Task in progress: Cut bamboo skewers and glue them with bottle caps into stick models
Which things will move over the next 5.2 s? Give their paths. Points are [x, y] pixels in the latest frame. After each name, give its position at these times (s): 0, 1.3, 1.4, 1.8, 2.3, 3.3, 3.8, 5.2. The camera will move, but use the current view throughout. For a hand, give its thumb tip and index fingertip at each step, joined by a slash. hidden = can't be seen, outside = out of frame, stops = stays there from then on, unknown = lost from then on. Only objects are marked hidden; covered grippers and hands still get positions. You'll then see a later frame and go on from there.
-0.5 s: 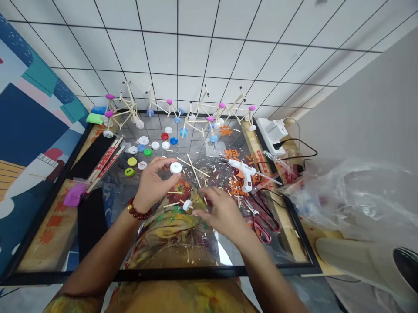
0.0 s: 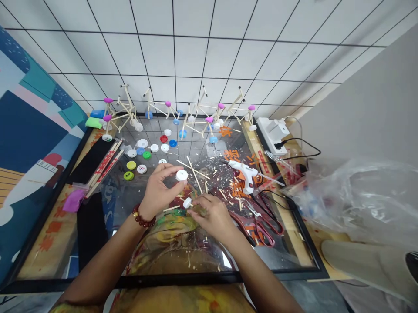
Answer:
white bottle cap: [182, 176] [183, 173] [183, 173] [190, 180] [197, 182] [192, 190] [193, 191] [191, 193]
white bottle cap on a bamboo skewer: [187, 203] [190, 181] [190, 181] [198, 188] [201, 186] [198, 189] [199, 191] [198, 193]
left hand: [185, 180]/[185, 169] [181, 171]/[186, 172] [182, 172]/[187, 172] [195, 186]/[193, 177] [197, 191]/[193, 173] [190, 195]/[197, 184] [193, 195]/[197, 187] [194, 199]/[198, 189]
right hand: [192, 208]/[192, 205] [194, 186]/[191, 191] [194, 186]/[191, 191] [199, 192]/[197, 196] [205, 190]/[202, 192] [207, 193]/[199, 190] [199, 198]/[197, 186] [202, 195]/[198, 196]

